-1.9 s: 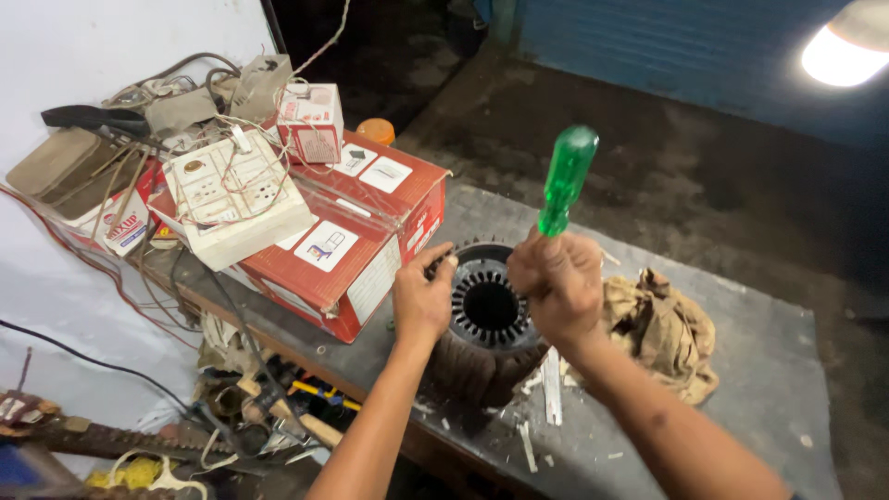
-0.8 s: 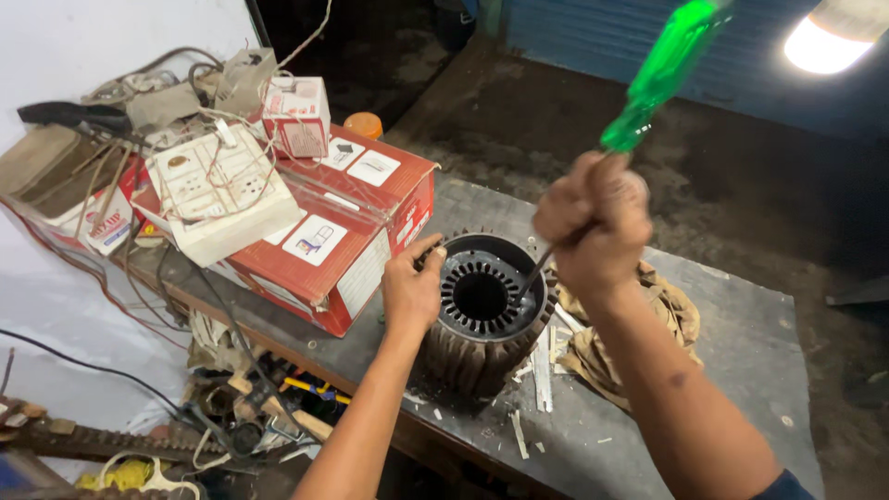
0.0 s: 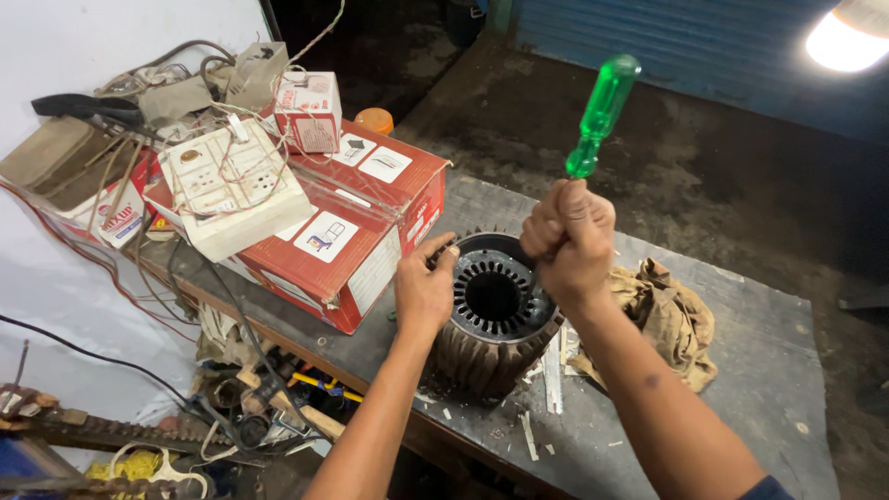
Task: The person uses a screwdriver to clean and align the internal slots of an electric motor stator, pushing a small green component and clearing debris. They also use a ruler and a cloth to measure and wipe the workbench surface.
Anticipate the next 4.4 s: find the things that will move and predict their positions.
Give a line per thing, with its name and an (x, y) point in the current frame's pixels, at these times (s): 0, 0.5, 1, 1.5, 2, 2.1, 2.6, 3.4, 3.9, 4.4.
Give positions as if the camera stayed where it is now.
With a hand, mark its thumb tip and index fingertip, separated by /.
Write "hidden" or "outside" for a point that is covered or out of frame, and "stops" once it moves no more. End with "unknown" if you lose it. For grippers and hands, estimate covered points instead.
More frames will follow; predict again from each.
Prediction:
long screwdriver with green handle: (578, 174) (672, 131) (611, 156) (570, 202) (562, 208) (560, 199) (552, 198) (646, 161) (600, 150) (513, 158)
right hand: (580, 193)/(560, 237) (688, 144)/(638, 207) (625, 170)/(595, 220) (581, 211)/(567, 251) (581, 206)/(562, 245) (571, 213)/(559, 252) (563, 202)/(555, 243) (664, 165)/(619, 215) (611, 154)/(582, 208) (526, 167)/(519, 213)

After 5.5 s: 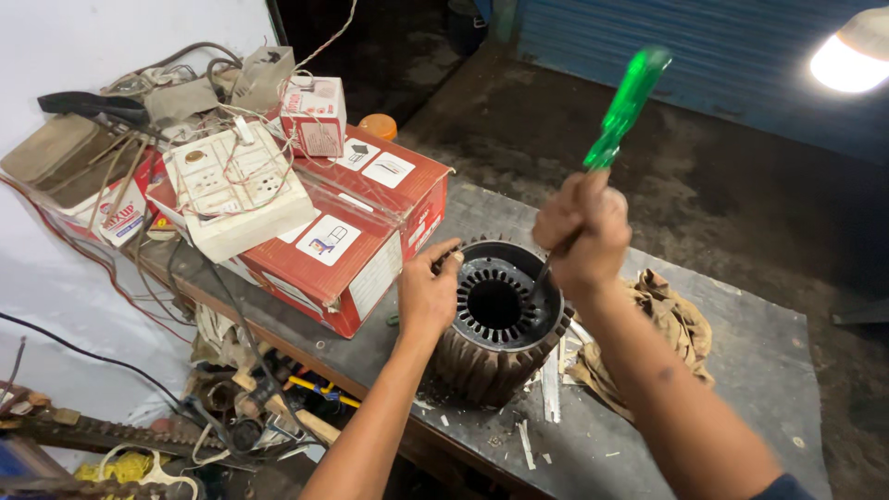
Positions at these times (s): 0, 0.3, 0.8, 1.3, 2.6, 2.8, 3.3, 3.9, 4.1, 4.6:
long screwdriver with green handle: (593, 168) (601, 172) (613, 162) (584, 210) (527, 188) (539, 212) (529, 199) (623, 155) (610, 154) (535, 180)
right hand: (605, 176)/(582, 226) (617, 182)/(593, 229) (628, 172)/(597, 224) (592, 219)/(570, 255) (542, 187)/(538, 228) (514, 225)/(537, 244) (498, 189)/(521, 234) (634, 168)/(588, 213) (618, 164)/(576, 210) (512, 171)/(513, 222)

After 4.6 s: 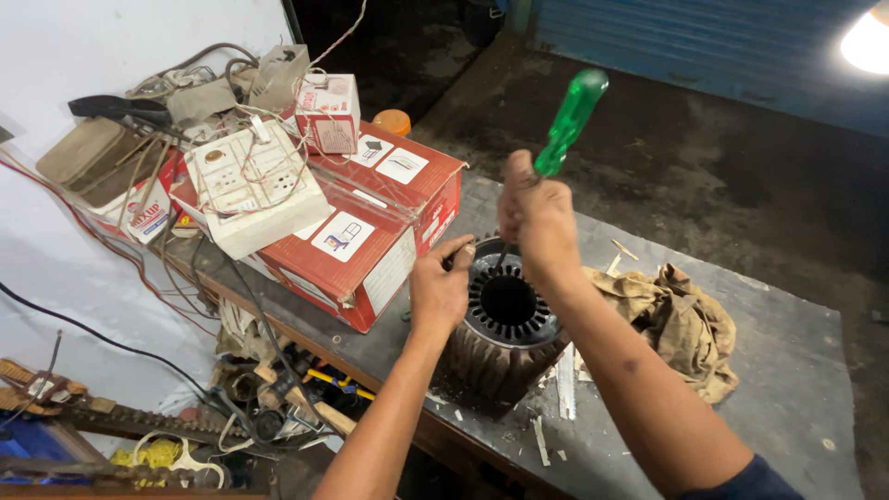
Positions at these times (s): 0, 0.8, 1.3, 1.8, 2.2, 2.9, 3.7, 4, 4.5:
long screwdriver with green handle: (542, 172) (518, 190) (530, 195) (683, 108) (583, 173) (511, 203) (532, 197) (527, 195) (610, 170)
left hand: (471, 248)/(468, 238) (473, 249)/(469, 241) (472, 249)/(469, 240) (472, 237)/(474, 220) (441, 241)/(448, 229) (420, 227)/(363, 165) (451, 251)/(461, 239) stops
right hand: (518, 164)/(520, 215) (504, 166)/(502, 214) (506, 173)/(512, 224) (688, 112)/(630, 166) (580, 168)/(571, 208) (525, 212)/(522, 198) (517, 232)/(512, 223) (519, 237)/(513, 229) (567, 195)/(581, 190)

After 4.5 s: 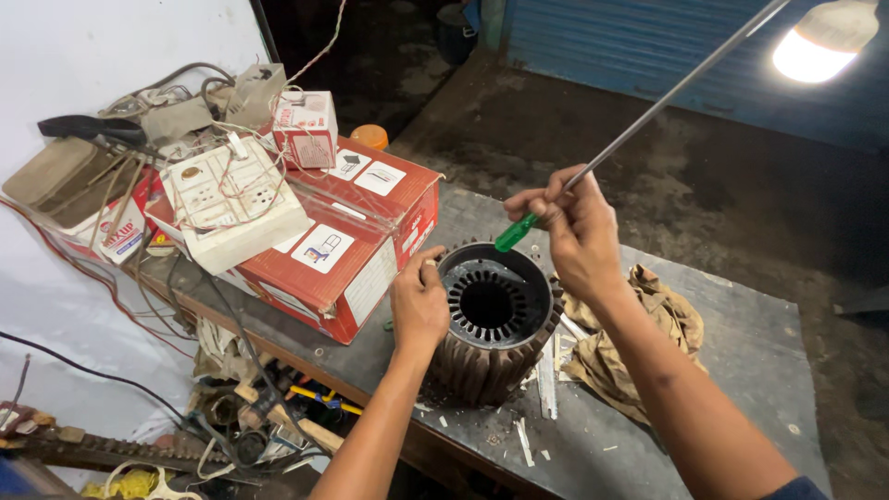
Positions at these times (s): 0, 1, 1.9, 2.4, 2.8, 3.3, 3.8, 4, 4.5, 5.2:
long screwdriver with green handle: (578, 176) (565, 205) (583, 219) (577, 236) (584, 250) (587, 256) (571, 265) (555, 274) (536, 276) (515, 246)
right hand: (540, 201)/(552, 197) (524, 236)/(531, 234) (541, 246)/(551, 243) (544, 268)/(547, 265) (549, 275)/(551, 276) (553, 282)/(555, 280) (536, 294)/(539, 290) (526, 297)/(527, 297) (508, 298)/(507, 292) (485, 279)/(488, 276)

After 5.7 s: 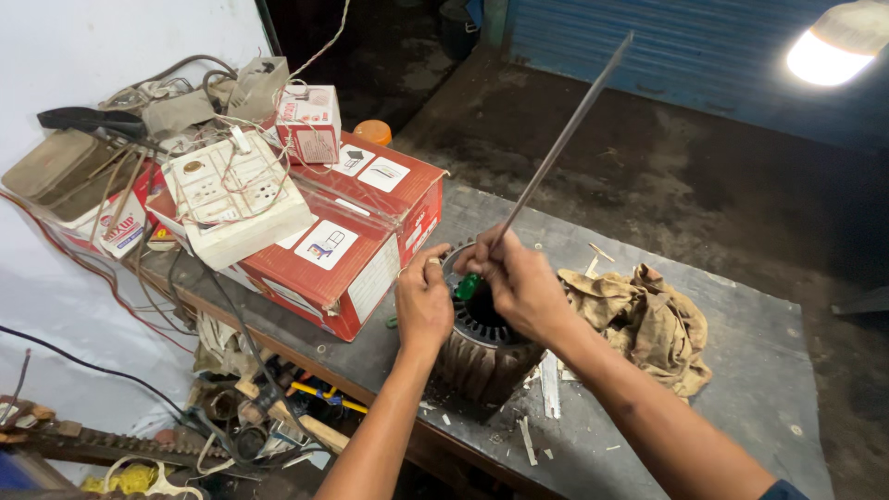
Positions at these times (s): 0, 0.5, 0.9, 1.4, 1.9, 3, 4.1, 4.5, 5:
long screwdriver with green handle: (503, 231) (510, 216) (540, 203) (550, 206) (560, 221) (584, 256) (588, 255) (608, 253) (595, 247)
right hand: (488, 263)/(486, 254) (498, 247)/(495, 239) (514, 230)/(514, 225) (523, 236)/(523, 232) (538, 248)/(538, 242) (552, 289)/(551, 287) (562, 286)/(560, 281) (571, 269)/(580, 270) (563, 280)/(564, 279)

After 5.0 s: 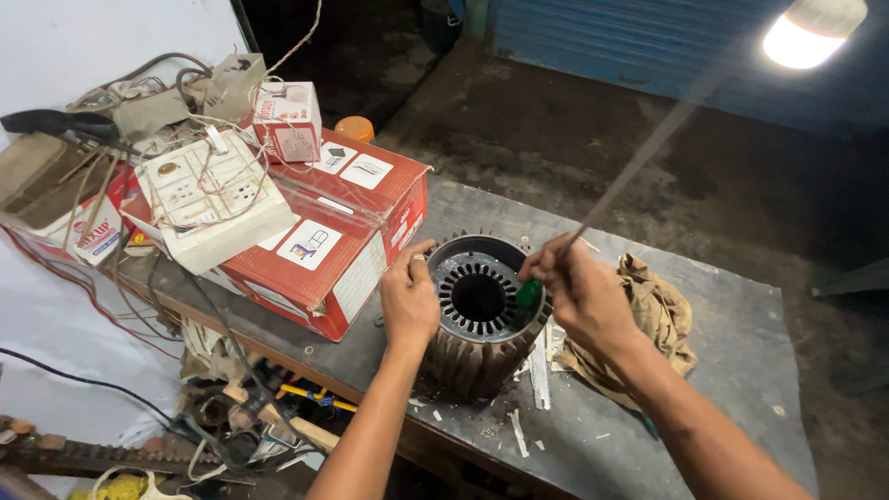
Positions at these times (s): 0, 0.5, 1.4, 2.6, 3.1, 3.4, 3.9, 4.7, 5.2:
long screwdriver with green handle: (575, 236) (570, 243) (512, 195) (489, 227) (446, 230) (577, 118) (557, 143) (565, 146) (561, 159)
left hand: (413, 256)/(426, 244) (413, 257)/(426, 244) (413, 258)/(426, 242) (463, 269)/(451, 243) (410, 235)/(394, 216) (389, 218)/(378, 184) (434, 273)/(441, 249) (464, 299)/(466, 287) (461, 299)/(465, 287)
right hand: (545, 271)/(546, 269) (545, 271)/(547, 268) (488, 222)/(489, 219) (484, 209)/(469, 226) (517, 230)/(497, 208) (523, 205)/(520, 197) (500, 238)/(495, 238) (501, 246)/(497, 240) (499, 255)/(492, 247)

